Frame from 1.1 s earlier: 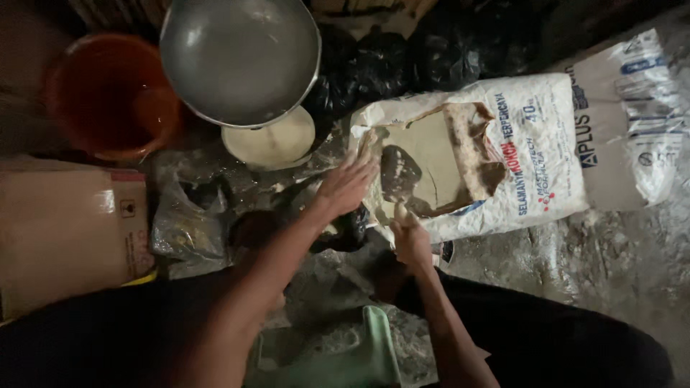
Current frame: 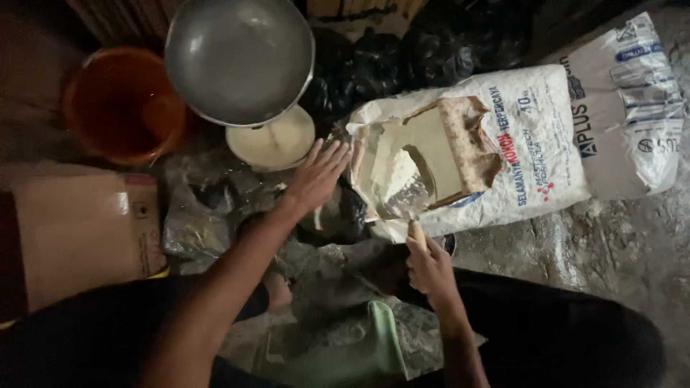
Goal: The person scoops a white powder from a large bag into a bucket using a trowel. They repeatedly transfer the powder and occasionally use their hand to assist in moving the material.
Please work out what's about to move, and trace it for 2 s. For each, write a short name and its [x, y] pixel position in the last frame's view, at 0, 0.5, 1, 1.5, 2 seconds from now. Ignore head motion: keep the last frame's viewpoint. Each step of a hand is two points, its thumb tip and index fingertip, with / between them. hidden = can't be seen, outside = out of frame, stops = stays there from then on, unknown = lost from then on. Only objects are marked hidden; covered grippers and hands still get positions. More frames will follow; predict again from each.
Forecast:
metal trowel with wooden handle: [409, 202] [363, 247] [328, 225] [340, 243] [319, 227]
left hand: [339, 177]/[351, 155] [301, 232]/[301, 212] [300, 238]/[301, 206] [300, 236]/[299, 204] [294, 233]/[294, 209]
right hand: [408, 241]/[408, 244] [384, 298]/[379, 286] [339, 259]/[343, 258] [341, 292]/[357, 265] [336, 273]/[333, 271]

